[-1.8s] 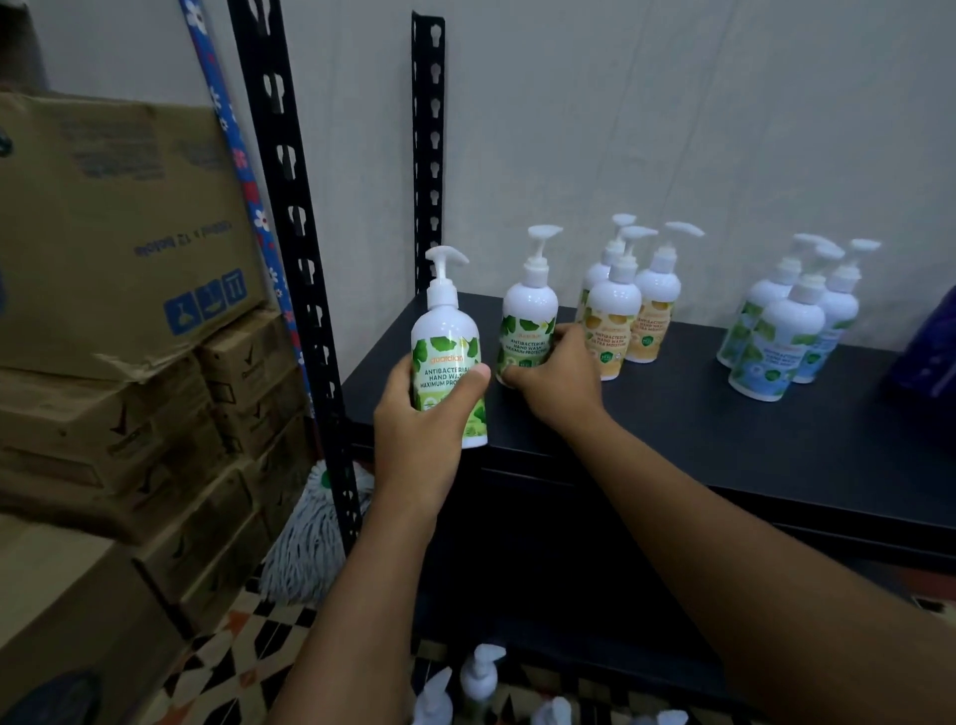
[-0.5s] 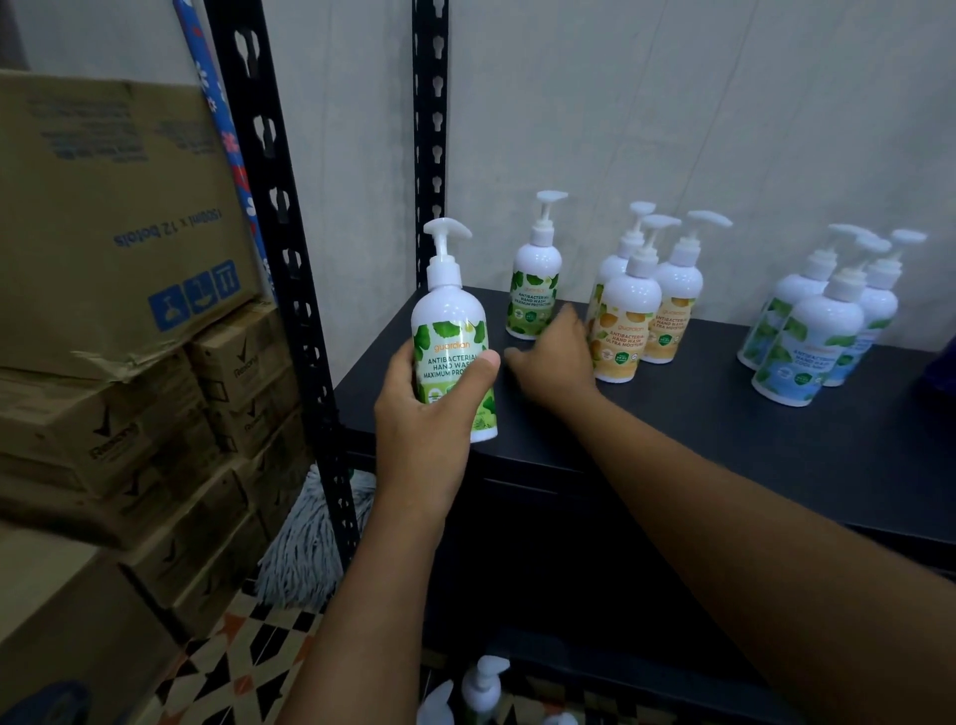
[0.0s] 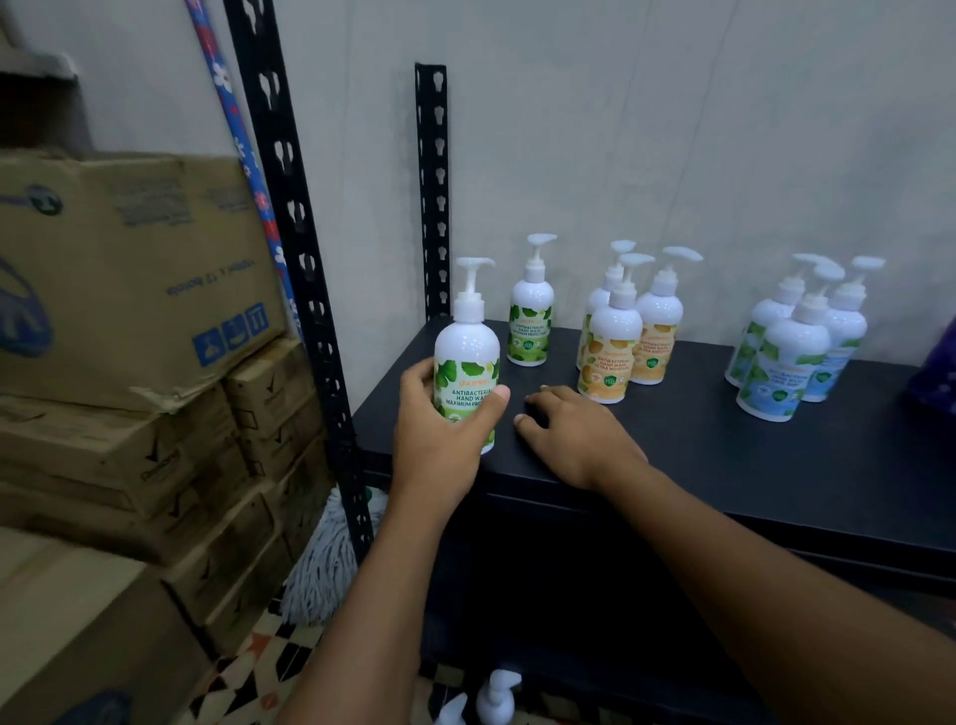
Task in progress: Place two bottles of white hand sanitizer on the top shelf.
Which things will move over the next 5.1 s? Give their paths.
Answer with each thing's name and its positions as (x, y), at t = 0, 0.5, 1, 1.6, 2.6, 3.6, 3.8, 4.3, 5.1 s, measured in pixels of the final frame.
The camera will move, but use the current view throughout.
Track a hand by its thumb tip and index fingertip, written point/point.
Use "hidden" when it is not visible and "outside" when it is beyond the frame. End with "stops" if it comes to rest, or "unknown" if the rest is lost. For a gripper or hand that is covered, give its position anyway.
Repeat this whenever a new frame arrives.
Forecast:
white pump bottle with green label: (466, 366) (484, 361) (480, 318) (486, 302) stops
left hand: (505, 387)/(454, 358) (505, 425)/(464, 379) (497, 366)/(463, 344) (502, 342)/(469, 326) (667, 601)/(644, 568) outside outside outside outside
right hand: (519, 413)/(527, 397) (521, 412)/(536, 397) (520, 412)/(534, 389) (519, 412)/(531, 391) (735, 615)/(723, 609) outside outside outside outside

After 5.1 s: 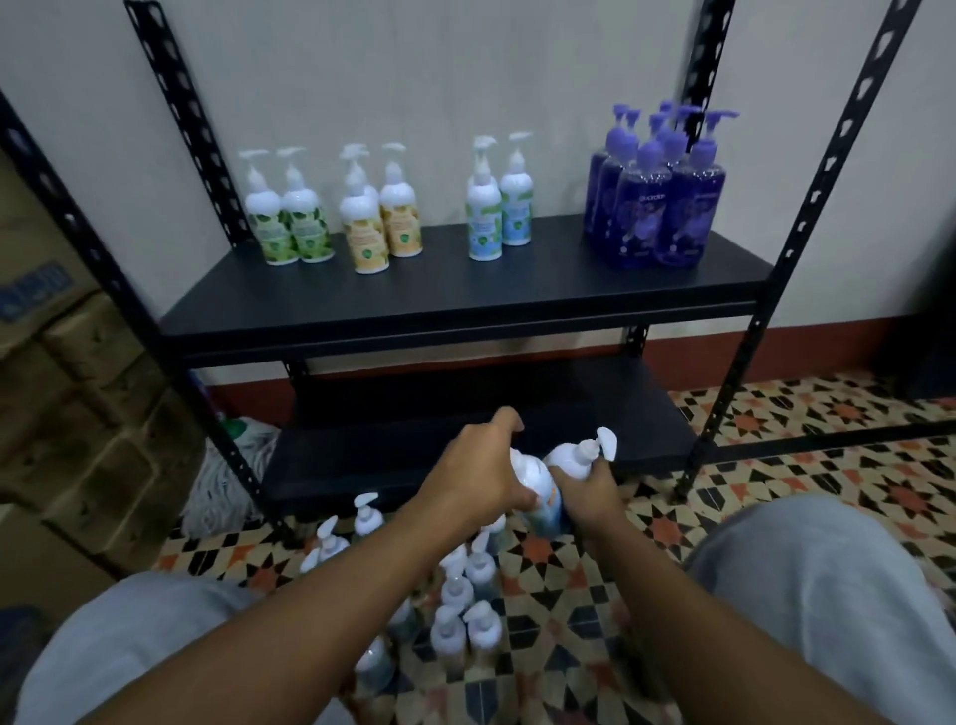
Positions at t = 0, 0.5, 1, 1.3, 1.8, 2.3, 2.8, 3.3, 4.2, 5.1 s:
white pump bottle with blue label: (532, 487) (444, 433) (379, 364) (400, 363) (387, 361) (381, 341) (215, 237) (156, 266) (147, 274) (230, 264)
white pump bottle with green label: (569, 465) (516, 416) (477, 372) (479, 360) (461, 362) (452, 354) (321, 243) (258, 249) (254, 233) (255, 232)
left hand: (539, 501)/(523, 428) (477, 422)/(451, 378) (394, 342)/(406, 363) (402, 360)/(418, 367) (416, 368)/(410, 368) (424, 369)/(392, 347) (269, 261)/(232, 244) (211, 279)/(178, 270) (204, 284)/(166, 277) (274, 285)/(245, 272)
right hand: (543, 467)/(578, 443) (489, 414)/(512, 404) (465, 352)/(476, 362) (479, 321)/(461, 344) (437, 376)/(453, 364) (429, 378)/(449, 344) (296, 265)/(321, 238) (243, 270)/(259, 246) (246, 272)/(275, 246) (350, 300)/(362, 297)

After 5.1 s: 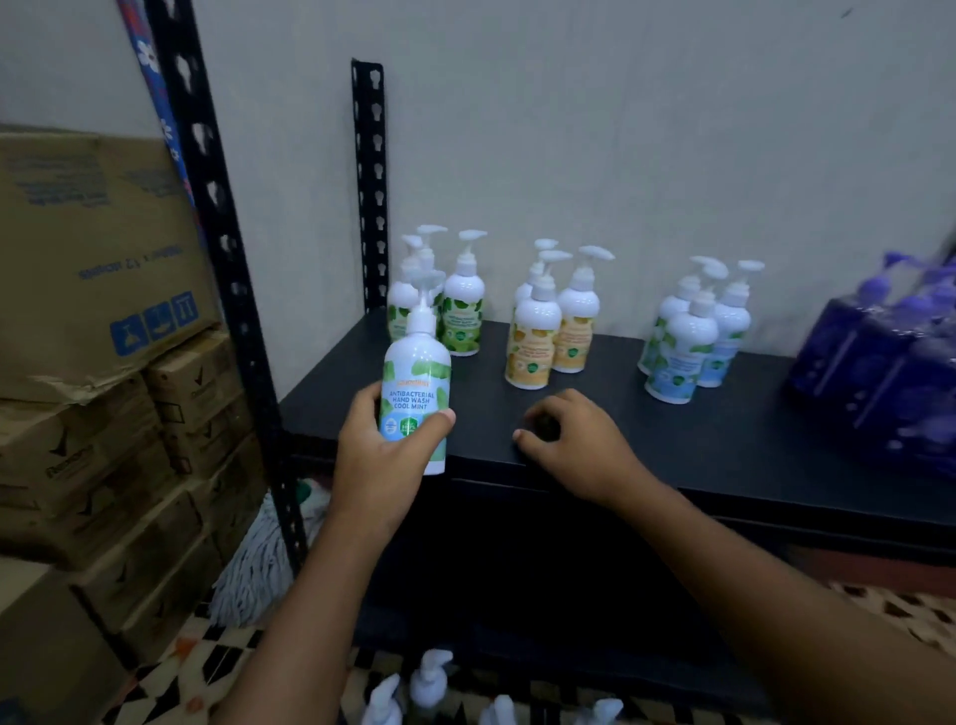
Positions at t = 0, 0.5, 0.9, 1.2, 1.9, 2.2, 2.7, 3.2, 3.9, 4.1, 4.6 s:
white pump bottle with blue label: (415, 389) (705, 414) (754, 384) (754, 387) (725, 356) (726, 353) (737, 357) stops
left hand: (447, 411)/(412, 385) (766, 457)/(719, 404) (802, 420)/(764, 384) (797, 442)/(739, 399) (749, 398)/(714, 389) (743, 393)/(716, 389) (762, 413)/(729, 406) (688, 664)/(665, 638) outside outside outside
right hand: (516, 433)/(526, 427) (767, 445)/(769, 426) (799, 444)/(783, 423) (800, 445)/(784, 424) (799, 445)/(785, 426) (800, 444)/(786, 426) (805, 452)/(795, 445) (756, 647)/(747, 649) outside outside outside

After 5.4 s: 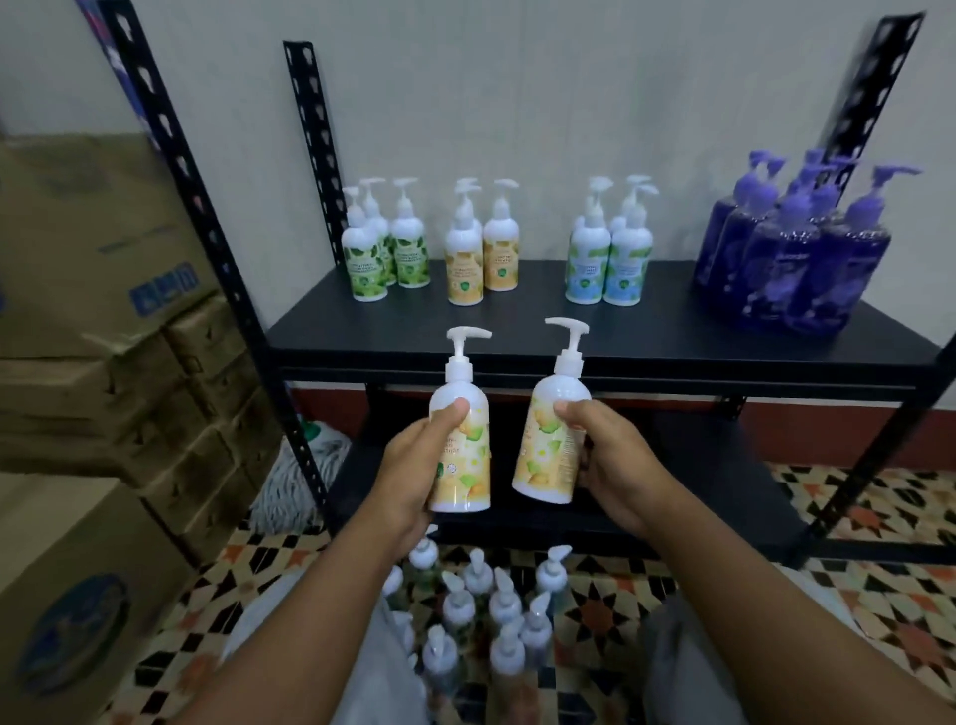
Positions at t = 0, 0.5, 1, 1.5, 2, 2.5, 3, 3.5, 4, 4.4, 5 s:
white pump bottle with orange label: (460, 437) (471, 439) (477, 427) (453, 362) (425, 286) (423, 289) (421, 289) (428, 281) (455, 284) (461, 278) (462, 271)
white pump bottle with orange label: (553, 428) (555, 434) (549, 434) (533, 368) (503, 279) (500, 274) (500, 257) stops
left hand: (467, 407)/(475, 425) (477, 434)/(480, 427) (502, 435)/(483, 418) (481, 368)/(461, 360) (447, 284)/(433, 287) (441, 285)/(430, 288) (438, 283)/(430, 287) (450, 283)/(430, 278) (481, 308)/(445, 278) (474, 310)/(444, 287) (474, 302)/(444, 283)
right hand: (555, 410)/(546, 410) (545, 417)/(534, 426) (542, 427)/(525, 429) (508, 390)/(519, 365) (483, 297)/(507, 272) (485, 306)/(514, 274) (489, 292)/(512, 267) (485, 307)/(507, 285) (498, 317)/(511, 321) stops

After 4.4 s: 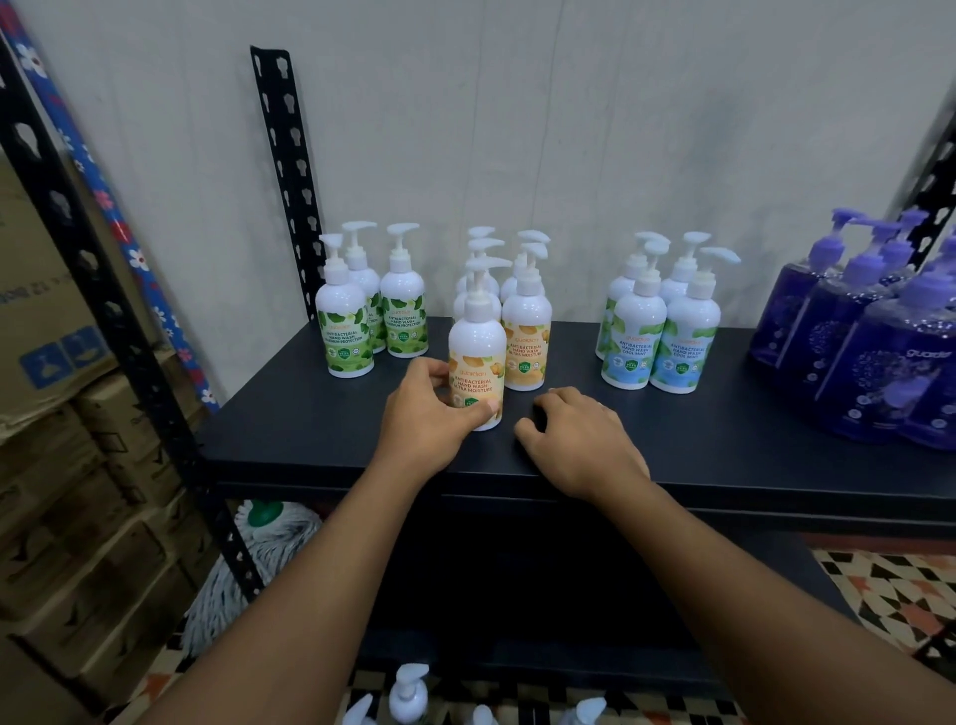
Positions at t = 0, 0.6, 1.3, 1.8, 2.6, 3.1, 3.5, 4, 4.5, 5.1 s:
white pump bottle with orange label: outside outside outside outside outside outside (491, 651) (508, 658) (497, 638) (528, 469)
white pump bottle with blue label: outside outside outside outside outside (628, 719) (638, 622) (621, 637) (616, 626) (655, 459)
left hand: (494, 406)/(453, 371) (493, 392)/(451, 362) (505, 597)/(488, 567) outside outside outside/(543, 700) (524, 604)/(508, 585) (505, 633)/(530, 618) (541, 642)/(518, 607) (571, 482)/(538, 462)
right hand: (525, 414)/(538, 419) (523, 412)/(538, 416) (594, 602)/(592, 599) outside outside outside/(629, 696) (623, 608)/(602, 587) (629, 588)/(571, 597) (589, 685)/(581, 602) (607, 495)/(641, 440)

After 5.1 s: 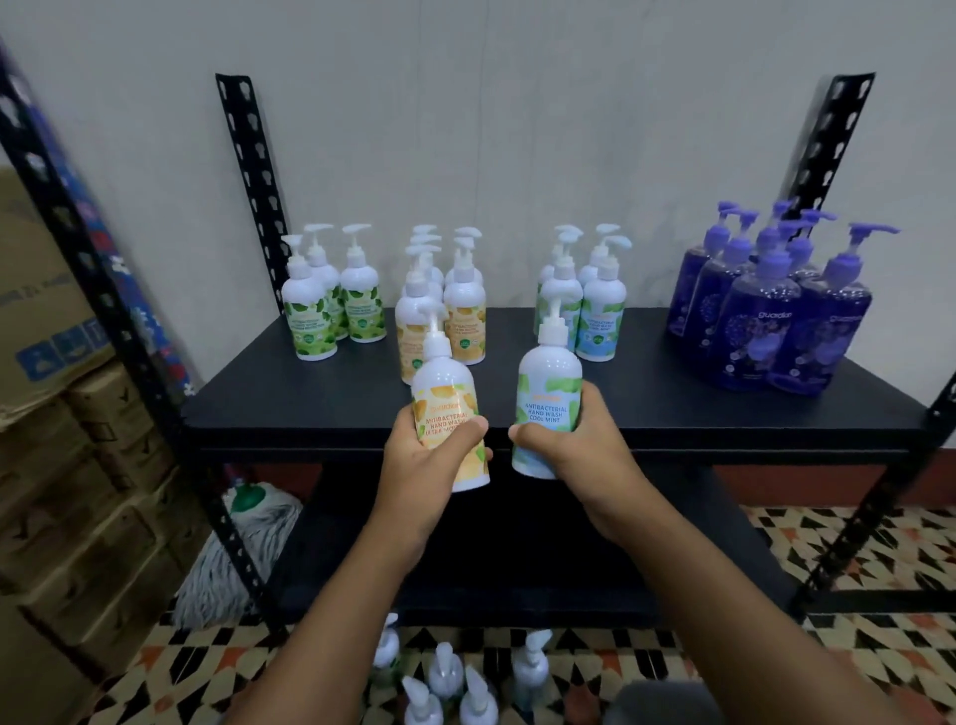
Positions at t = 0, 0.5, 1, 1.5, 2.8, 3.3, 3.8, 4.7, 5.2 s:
white pump bottle with orange label: (448, 413) (481, 385) (469, 398) (469, 403) (466, 361) (465, 339) stops
white pump bottle with blue label: (547, 401) (575, 355) (568, 334) stops
left hand: (481, 421)/(459, 410) (512, 389)/(492, 374) (502, 402)/(484, 389) (499, 407)/(483, 392) (489, 407)/(441, 373) (479, 374)/(439, 364) (478, 367)/(442, 365) (473, 547)/(450, 533) outside
right hand: (509, 430)/(540, 389) (548, 377)/(578, 337) (546, 368)/(578, 345) (542, 364)/(571, 348) (515, 407)/(523, 381) (516, 406)/(523, 382) (516, 405)/(523, 382) (513, 534)/(519, 517) (527, 703)/(539, 706)

